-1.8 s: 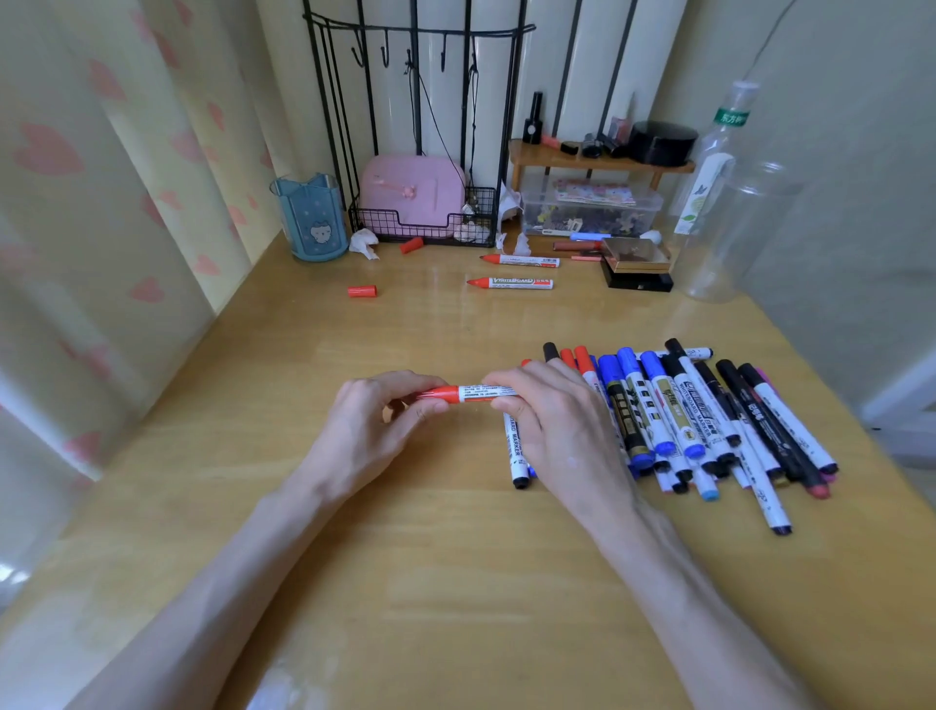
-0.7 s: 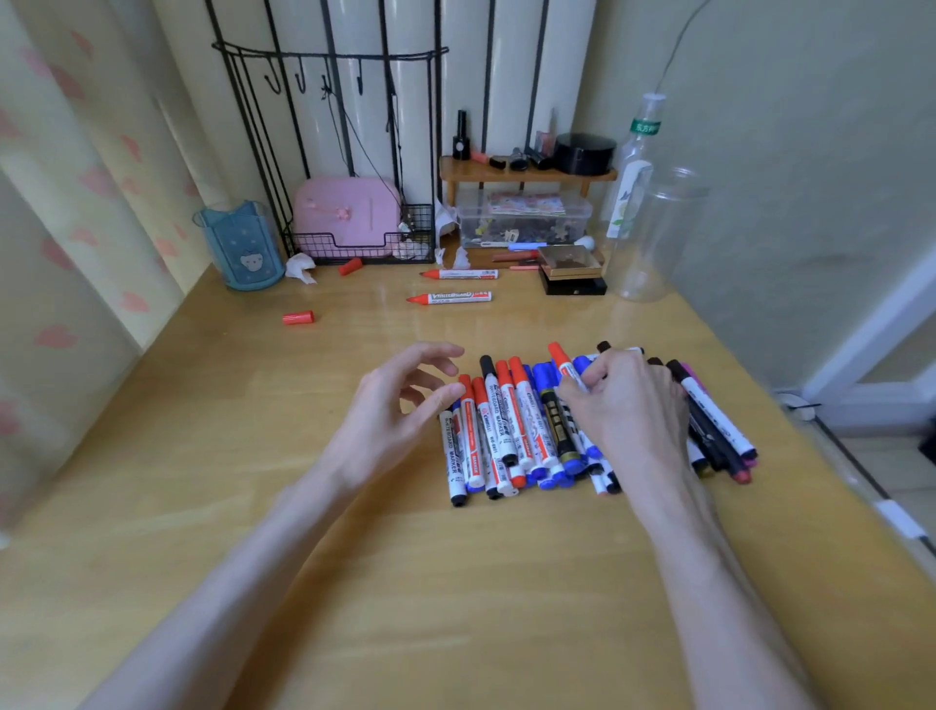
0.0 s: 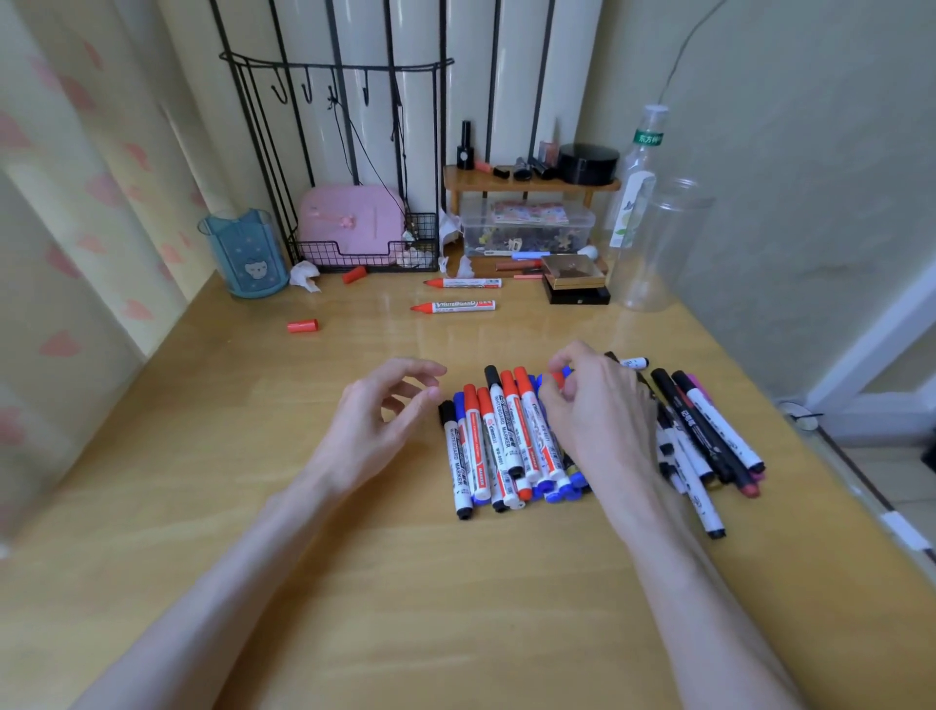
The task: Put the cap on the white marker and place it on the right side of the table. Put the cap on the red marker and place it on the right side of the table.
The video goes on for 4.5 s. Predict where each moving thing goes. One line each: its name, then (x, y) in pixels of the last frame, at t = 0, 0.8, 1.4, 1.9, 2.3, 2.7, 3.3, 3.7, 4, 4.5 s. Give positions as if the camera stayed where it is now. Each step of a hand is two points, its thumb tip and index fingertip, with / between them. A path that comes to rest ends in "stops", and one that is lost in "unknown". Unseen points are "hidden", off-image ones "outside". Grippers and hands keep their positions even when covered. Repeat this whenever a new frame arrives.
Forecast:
red-tipped white marker: (455, 307) (455, 307) (438, 298) (443, 300) (413, 294) (376, 337) (341, 479) (353, 476) (362, 430) (384, 434)
red-tipped white marker: (465, 283) (465, 283) (434, 278) (454, 288) (426, 285) (393, 329) (364, 483) (344, 468) (360, 487) (360, 487)
red marker cap: (303, 326) (305, 323) (309, 314) (312, 307) (315, 301) (293, 393) (259, 484) (241, 471) (279, 464) (296, 460)
red marker cap: (354, 274) (354, 274) (350, 267) (363, 272) (336, 295) (326, 391) (298, 500) (285, 494) stops
left hand: (432, 390)/(440, 372) (305, 335)/(311, 303) (342, 290)/(342, 273) (369, 277)/(356, 278) (336, 300)/(331, 299) (331, 398)/(325, 395) (307, 491)/(294, 479) (282, 491)/(281, 454) (277, 467)/(296, 442) (300, 467)/(306, 455)
right hand: (547, 369)/(556, 363) (433, 323)/(434, 283) (439, 301)/(437, 293) (442, 306)/(439, 297) (417, 299)/(411, 295) (375, 342)/(371, 336) (347, 476)/(344, 466) (348, 471)/(360, 456) (368, 431)/(372, 431) (396, 436)/(386, 425)

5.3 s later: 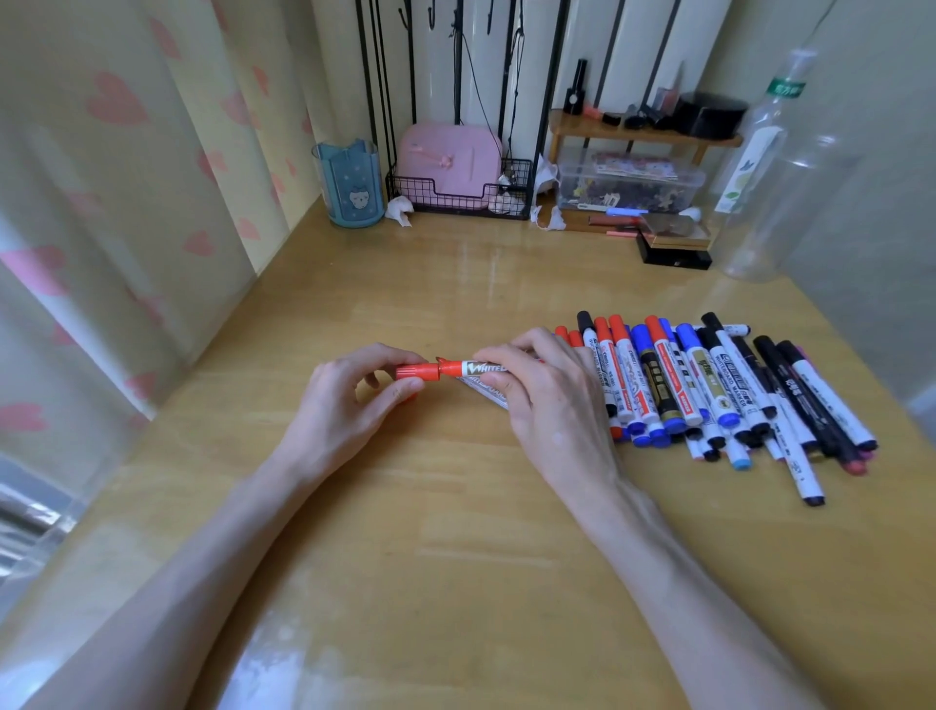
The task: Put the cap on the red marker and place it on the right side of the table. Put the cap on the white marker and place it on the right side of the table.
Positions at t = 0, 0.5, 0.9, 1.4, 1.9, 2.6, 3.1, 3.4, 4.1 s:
red-tipped white marker: (483, 367) (461, 379) (452, 382) (435, 390) (433, 407) (513, 401) stops
red-tipped white marker: (487, 391) (487, 391) (487, 391) (464, 378) (495, 363) (570, 320) (553, 329) (535, 334) (510, 356)
red marker cap: (417, 372) (424, 380) (416, 381) (389, 339) (422, 336) (480, 343) (515, 347) stops
red marker cap: (398, 394) (398, 394) (398, 394) (398, 394) (398, 394) (398, 394) (398, 394) (410, 380) (438, 359)
left hand: (418, 380)/(421, 368) (427, 384)/(432, 372) (421, 383)/(427, 373) (393, 339)/(402, 351) (429, 334)/(424, 330) (531, 332)/(508, 334) (426, 391)/(414, 357) (419, 389)/(403, 384) (442, 373)/(437, 361)
right hand: (492, 372)/(481, 359) (477, 381)/(464, 358) (468, 385)/(456, 363) (477, 362)/(473, 358) (499, 368)/(515, 379) (568, 333)/(575, 338) (552, 341)/(561, 347) (539, 346)/(548, 347) (533, 362)/(521, 351)

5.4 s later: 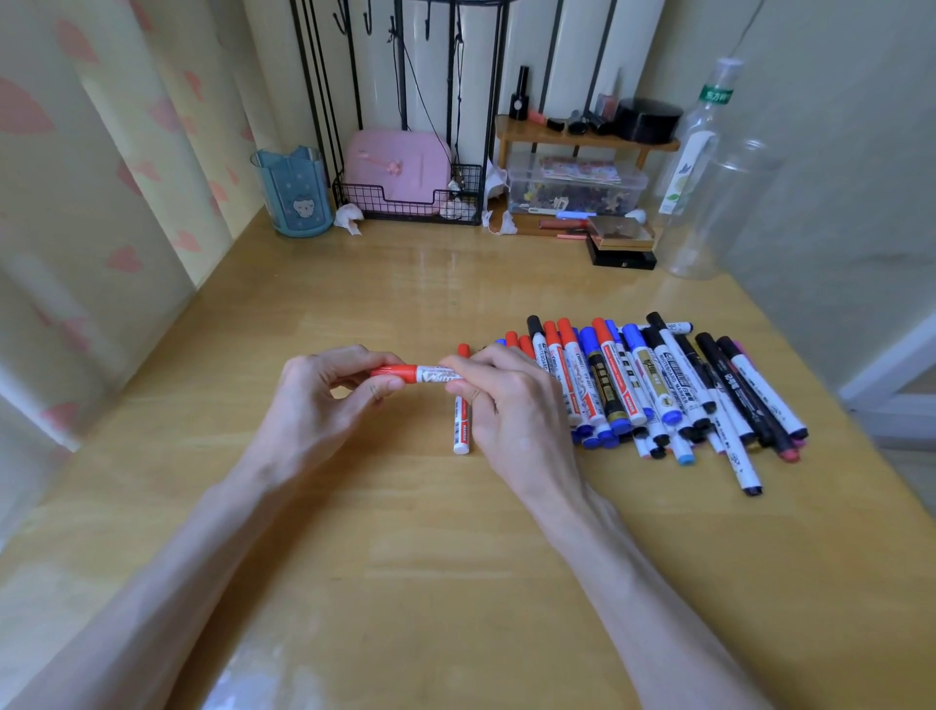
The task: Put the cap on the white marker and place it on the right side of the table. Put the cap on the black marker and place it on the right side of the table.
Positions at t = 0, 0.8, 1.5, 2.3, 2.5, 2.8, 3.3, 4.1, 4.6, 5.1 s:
red-tipped white marker: (439, 375) (442, 370) (424, 393) (464, 402) (450, 405) stops
red marker cap: (393, 375) (391, 358) (429, 337) (438, 342) stops
whiteboard marker with black cap: (543, 351) (543, 351) (543, 351) (543, 351) (573, 345) (568, 352) (574, 340) (483, 352) (467, 352) (523, 336)
left hand: (401, 377)/(406, 369) (399, 363)/(400, 362) (436, 348)/(428, 359) (466, 333)/(463, 327) (530, 318)/(525, 297) (546, 311)/(544, 309) (510, 305)/(526, 305) (440, 367)/(440, 354) (432, 364)/(439, 351) (477, 350)/(479, 354)
right hand: (473, 378)/(446, 358) (451, 371)/(444, 355) (524, 345)/(516, 333) (561, 349)/(564, 337) (539, 359)/(558, 354) (532, 378)/(556, 366) (541, 356)/(561, 354) (499, 362)/(486, 344) (499, 369)/(481, 347) (548, 312)/(555, 268)

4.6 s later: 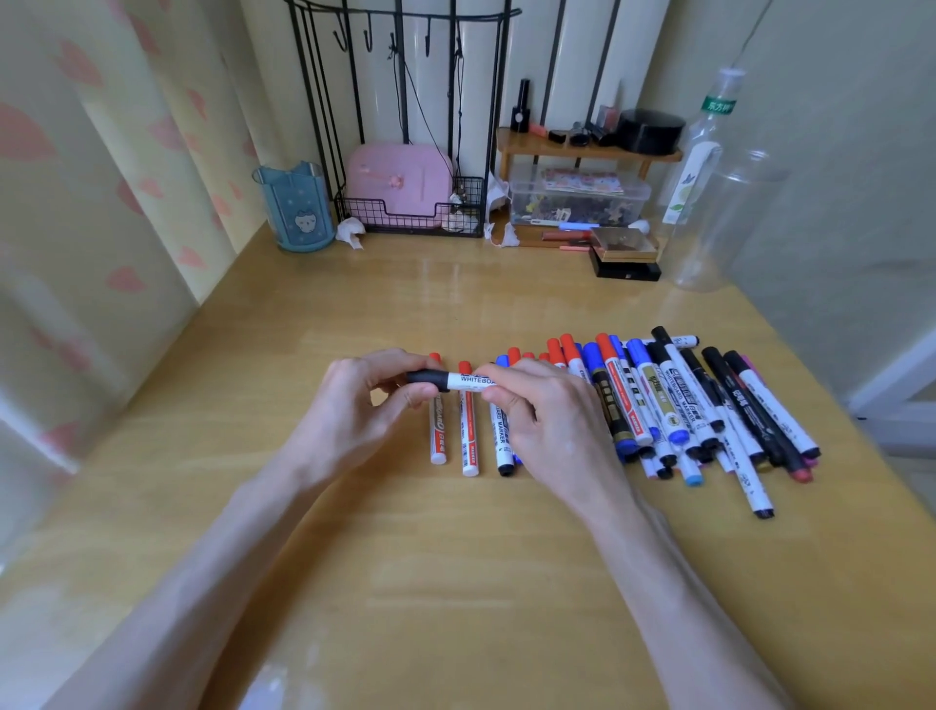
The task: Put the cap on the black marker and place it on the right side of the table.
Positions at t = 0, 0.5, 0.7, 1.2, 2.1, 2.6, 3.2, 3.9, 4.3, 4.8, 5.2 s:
whiteboard marker with black cap: (465, 382) (527, 365) (620, 327) (691, 283) (556, 301) (450, 359) (507, 374) (529, 386) (534, 388) (544, 386) (543, 387)
slim white marker with black cap: (680, 341) (680, 341) (680, 341) (680, 341) (618, 292) (543, 369) (545, 363) stops
left hand: (432, 383)/(440, 370) (478, 369)/(480, 373) (534, 339)/(533, 336) (582, 302)/(572, 300) (474, 323)/(477, 321) (412, 373)/(413, 375) (458, 385)/(464, 384) (467, 393)/(484, 367) (460, 383)/(466, 375) (471, 384)/(479, 370) (467, 382)/(478, 361)
right hand: (500, 388)/(482, 366) (550, 331)/(557, 286) (632, 318)/(631, 290) (681, 330)/(671, 325) (650, 292)/(642, 289) (547, 376)/(558, 375) (536, 391)/(553, 364) (529, 386)/(522, 362) (520, 400)/(524, 374) (530, 391)/(530, 377) (525, 406)/(532, 379)

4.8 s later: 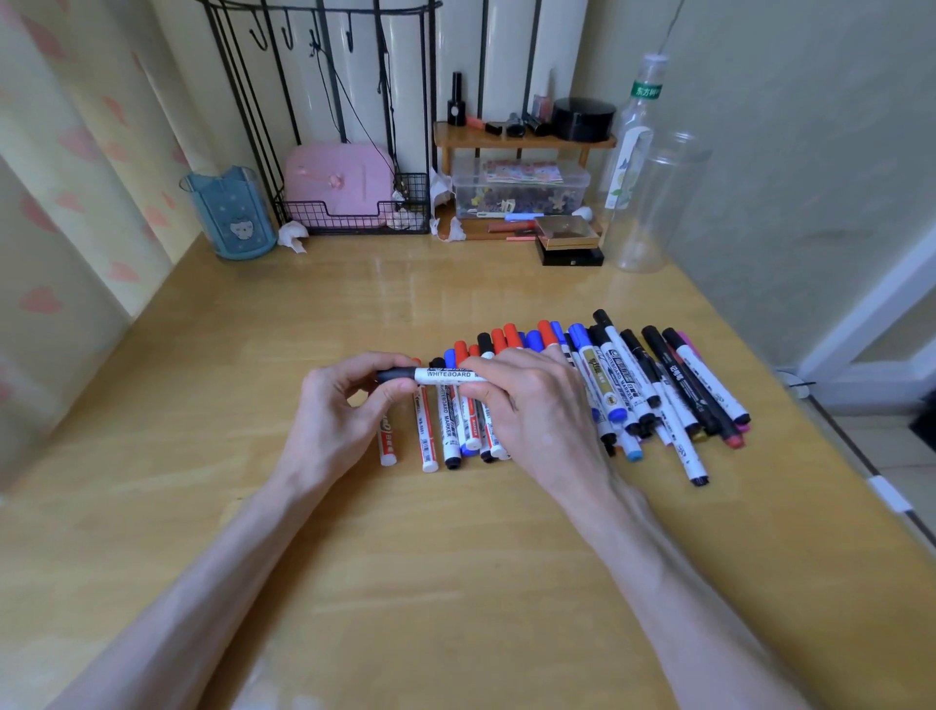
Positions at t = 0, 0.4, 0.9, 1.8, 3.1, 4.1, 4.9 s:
red-tipped white marker: (386, 436) (386, 436) (386, 436) (386, 436) (386, 436) (401, 416) (412, 412)
whiteboard marker with black cap: (443, 376) (449, 380) (448, 384) (449, 371) (458, 370) (431, 397) (441, 408)
left hand: (410, 381)/(418, 366) (408, 379)/(416, 357) (406, 386)/(417, 369) (397, 368)/(404, 369) (395, 379)/(405, 314) (375, 395)/(417, 356) (392, 400)/(409, 350)
right hand: (469, 383)/(469, 369) (466, 398)/(472, 371) (473, 400)/(476, 373) (478, 374)/(475, 368) (460, 384)/(473, 393) (420, 395)/(449, 413) (451, 376)/(467, 396)

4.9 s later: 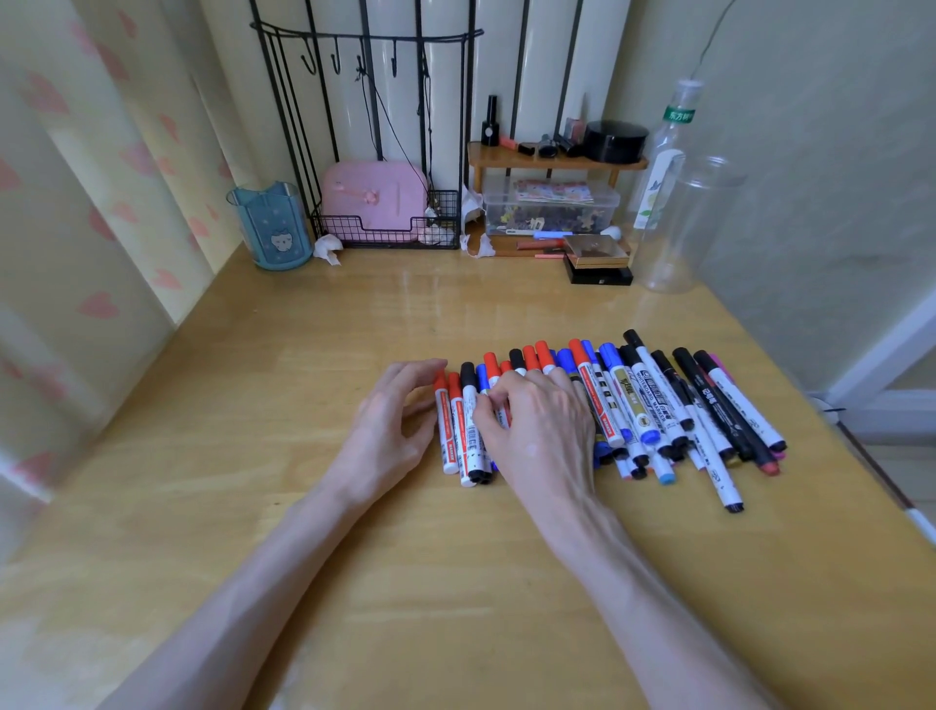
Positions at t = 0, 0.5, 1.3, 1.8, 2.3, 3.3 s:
right hand: (484, 392)/(499, 412) (492, 391)/(504, 408) (472, 411)/(484, 399) (474, 410)/(486, 393) (476, 410)/(488, 393) (477, 407)/(487, 385)

